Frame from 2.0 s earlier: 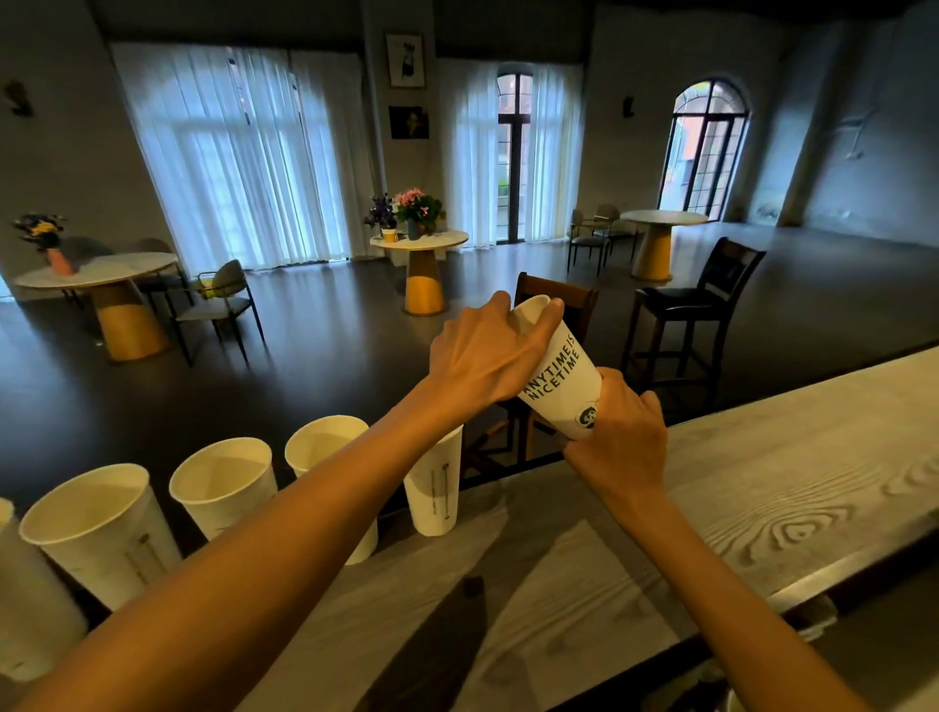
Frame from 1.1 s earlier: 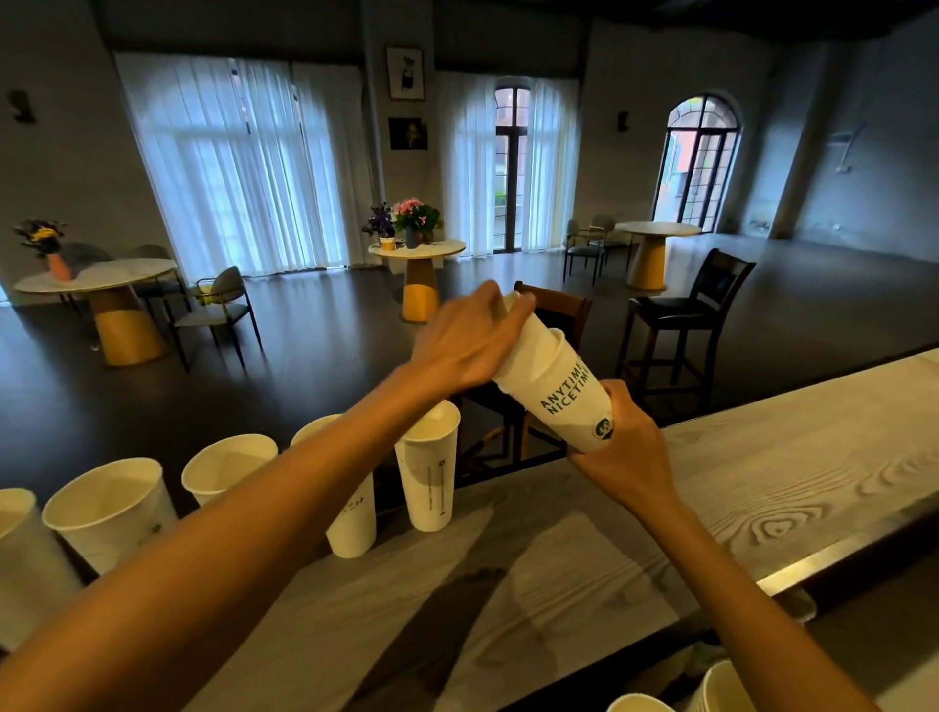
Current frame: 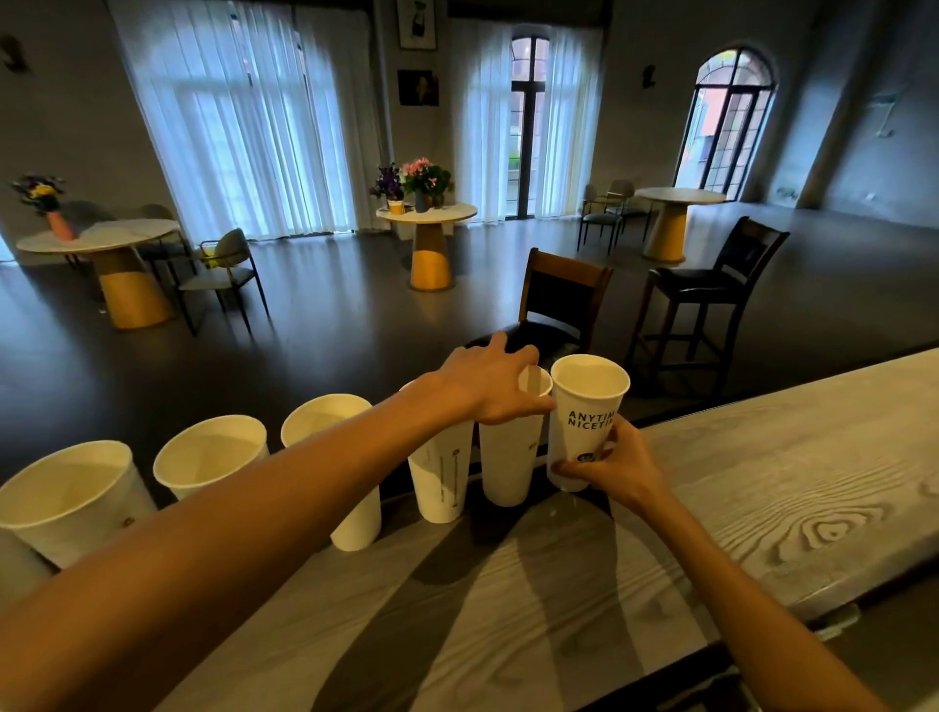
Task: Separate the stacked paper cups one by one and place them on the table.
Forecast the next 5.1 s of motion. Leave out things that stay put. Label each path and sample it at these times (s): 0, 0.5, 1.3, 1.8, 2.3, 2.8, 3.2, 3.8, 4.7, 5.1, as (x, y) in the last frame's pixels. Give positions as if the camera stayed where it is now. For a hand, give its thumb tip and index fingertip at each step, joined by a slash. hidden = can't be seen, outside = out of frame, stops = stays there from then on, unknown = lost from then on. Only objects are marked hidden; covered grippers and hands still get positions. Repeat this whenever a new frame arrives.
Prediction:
left hand: (555, 400)/(533, 356) (554, 400)/(531, 350) (753, 520)/(729, 469) outside outside/(681, 710) unknown
right hand: (554, 471)/(584, 419) (550, 474)/(574, 421) (716, 510)/(756, 440) outside/(756, 673) outside/(724, 707) outside unknown

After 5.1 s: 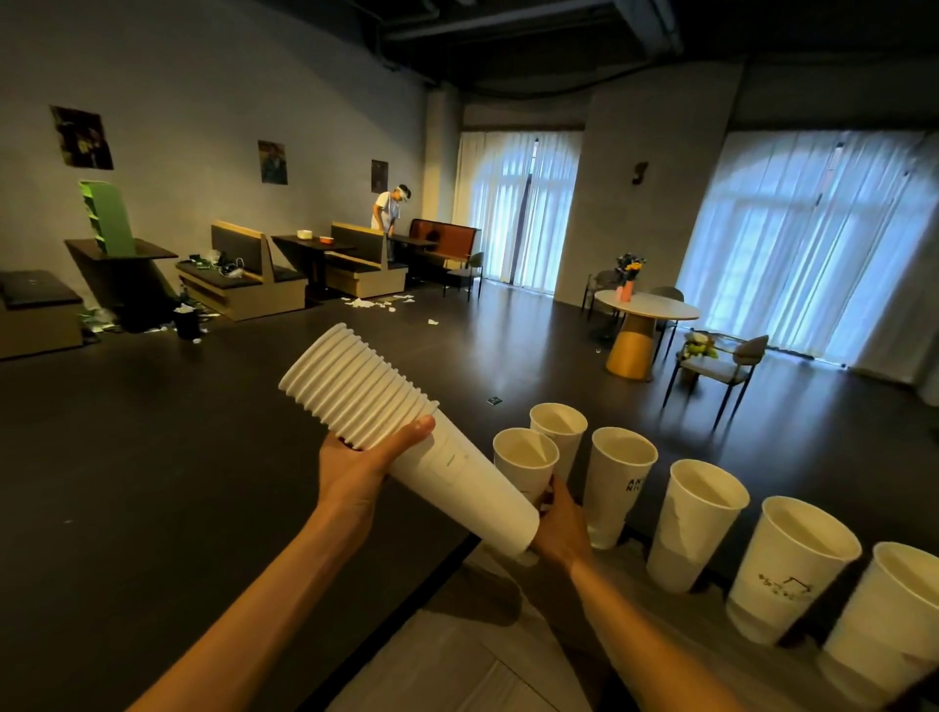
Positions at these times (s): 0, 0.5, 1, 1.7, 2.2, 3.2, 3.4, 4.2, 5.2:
stack of white paper cups: (411, 437) (497, 483) (449, 410) (472, 415) (637, 491) (622, 424) (655, 458) (909, 638) (767, 464)
white paper cup: (525, 467) (552, 518) stops
white paper cup: hidden hidden (517, 532) (593, 525) (628, 551) stops
white paper cup: hidden hidden hidden hidden hidden (704, 592) (699, 596) (734, 632) (734, 632)
left hand: (424, 432)/(385, 396) (527, 475)/(485, 425) (506, 435)/(452, 390) (499, 402)/(464, 371) (674, 476)/(617, 417) (657, 396)/(590, 370) (702, 418)/(610, 391) outside/(819, 495) (832, 443)/(733, 403)
right hand: (498, 507)/(538, 471) (532, 541)/(535, 533) (500, 576)/(528, 504) (558, 562)/(594, 521) (706, 558)/(684, 561) (667, 641)/(701, 582) (657, 625)/(700, 572) outside/(844, 654) (772, 695)/(790, 629)

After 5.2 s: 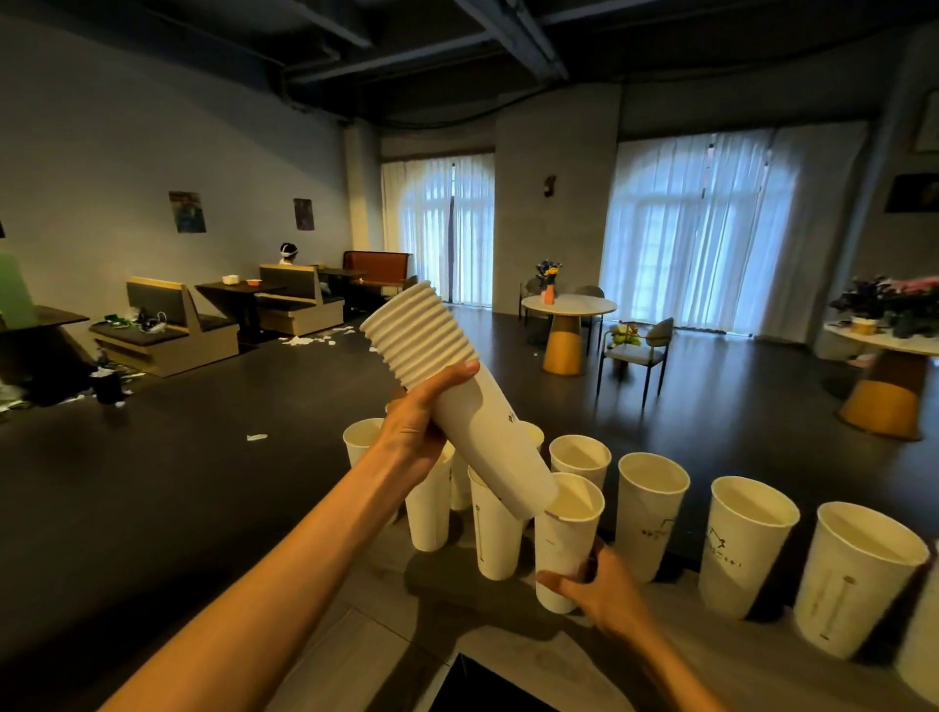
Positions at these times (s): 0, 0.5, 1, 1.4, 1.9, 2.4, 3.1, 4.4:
stack of white paper cups: (461, 399) (603, 493) (664, 523) (559, 417) (527, 450) (739, 631) (586, 491) (895, 556)
white paper cup: hidden hidden hidden (664, 592) (648, 572) stops
white paper cup: hidden hidden hidden hidden hidden hidden (769, 636) (751, 616)
left hand: (483, 375)/(455, 363) (638, 466)/(586, 418) (739, 535)/(647, 472) (593, 386)/(539, 375) (542, 413)/(507, 401) (761, 591)/(722, 542) (594, 458)/(547, 442) outside/(871, 528)
right hand: (536, 577)/(568, 533) (669, 550)/(648, 538) (676, 662)/(683, 565) (634, 637)/(663, 573) (647, 646)/(669, 589) outside/(755, 659) (732, 662)/(765, 606) outside

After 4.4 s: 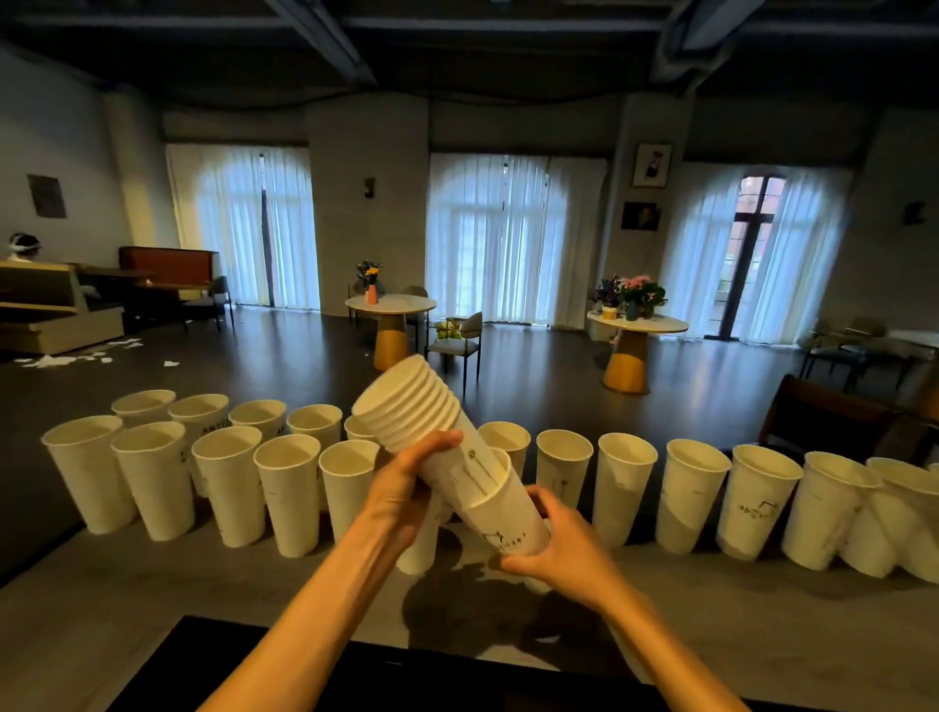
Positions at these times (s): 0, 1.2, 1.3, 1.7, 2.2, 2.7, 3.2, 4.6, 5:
stack of white paper cups: (431, 429) (538, 500) (546, 501) (515, 420) (469, 418) (672, 449) (658, 417) (774, 466) (720, 399)
white paper cup: hidden hidden hidden (603, 526) (578, 529) (587, 528) stops
white paper cup: hidden hidden hidden hidden hidden hidden (684, 498) (655, 531) (655, 531)
left hand: (457, 443)/(442, 419) (549, 487)/(545, 449) (555, 481)/(544, 443) (533, 405)/(497, 385) (467, 376)/(428, 378) (680, 405)/(644, 394) (711, 424)/(647, 396) (825, 444)/(761, 408) (736, 355)/(681, 342)
right hand: (490, 563)/(509, 494) (560, 590)/(559, 526) (552, 586)/(556, 529) (579, 582)/(602, 519) (549, 574)/(568, 525) (700, 477)/(684, 486) (682, 547)/(687, 491) (779, 542)/(768, 495) (712, 575)/(723, 529)

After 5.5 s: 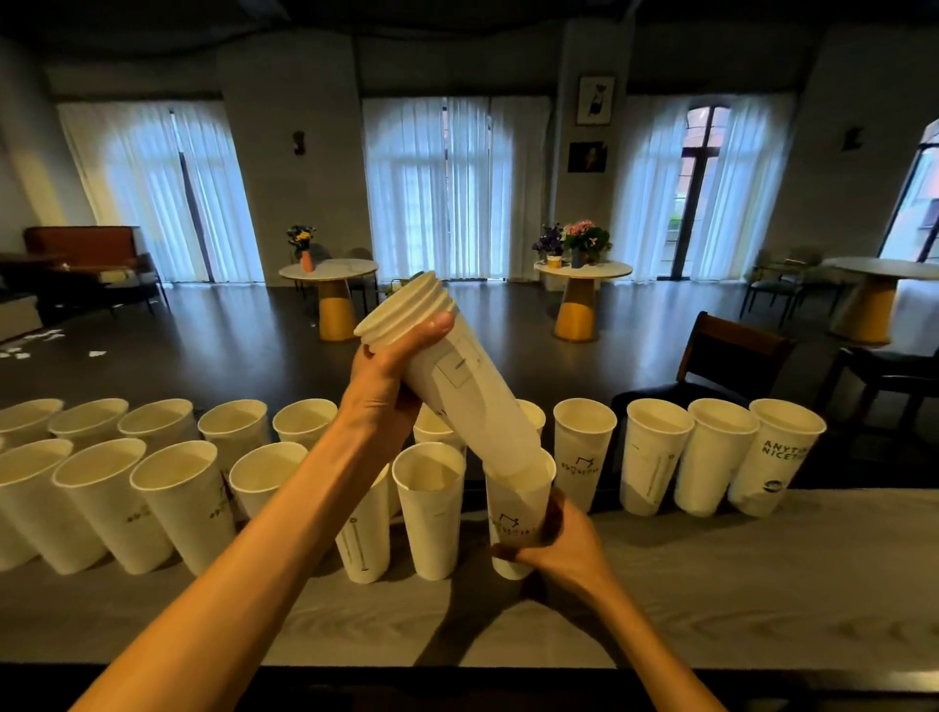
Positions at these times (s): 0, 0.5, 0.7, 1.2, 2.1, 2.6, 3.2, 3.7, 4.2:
stack of white paper cups: (449, 374) (575, 475) (597, 482) (536, 371) (759, 453) (729, 443) (676, 353) (670, 364) (830, 389)
white paper cup: hidden hidden hidden hidden hidden hidden (725, 477) (687, 503) (694, 514)
left hand: (447, 324)/(427, 304) (587, 443)/(575, 381) (623, 468)/(599, 406) (533, 317)/(499, 303) (822, 421)/(745, 370) (800, 421)/(718, 374) (694, 288)/(619, 295) (697, 299)/(608, 290) (865, 359)/(781, 312)
right hand: (496, 551)/(527, 489) (579, 559)/(603, 466) (589, 560)/(610, 480) (588, 552)/(621, 496) (752, 521)/(750, 459) (699, 522)/(732, 460) (695, 540)/(722, 491) (646, 548)/(669, 505) (818, 530)/(820, 458)

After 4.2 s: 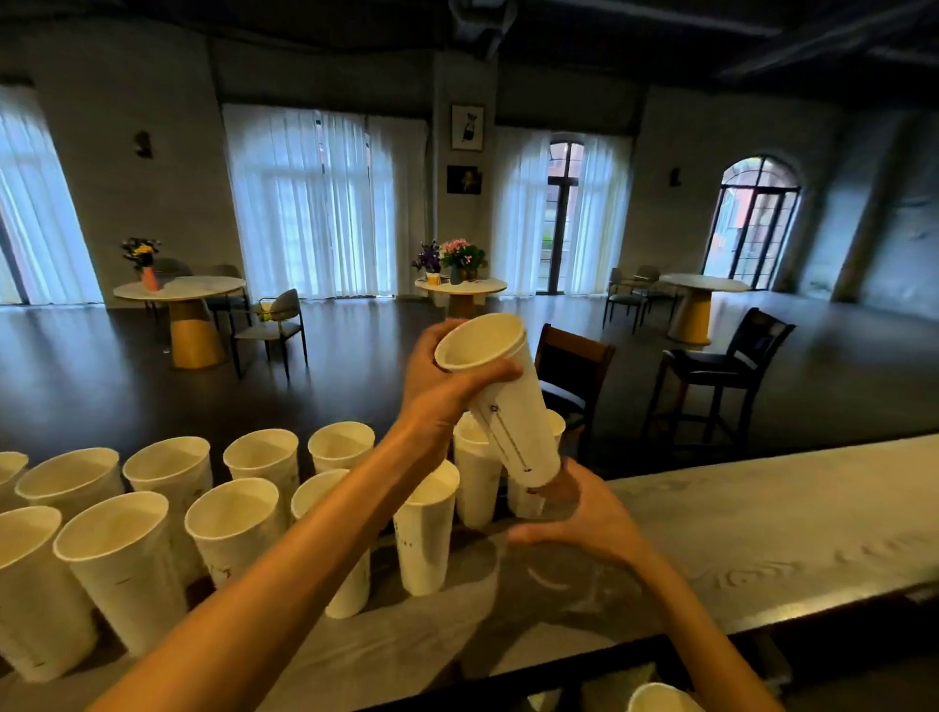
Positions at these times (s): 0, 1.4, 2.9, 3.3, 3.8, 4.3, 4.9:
stack of white paper cups: (663, 699) (663, 699) outside outside outside (145, 690) outside
left hand: (518, 371)/(470, 329) (541, 502)/(505, 449) outside/(720, 680) outside outside/(510, 617) outside unknown
right hand: (507, 534)/(533, 462) (546, 557)/(568, 513) (724, 701)/(731, 677) outside outside outside outside

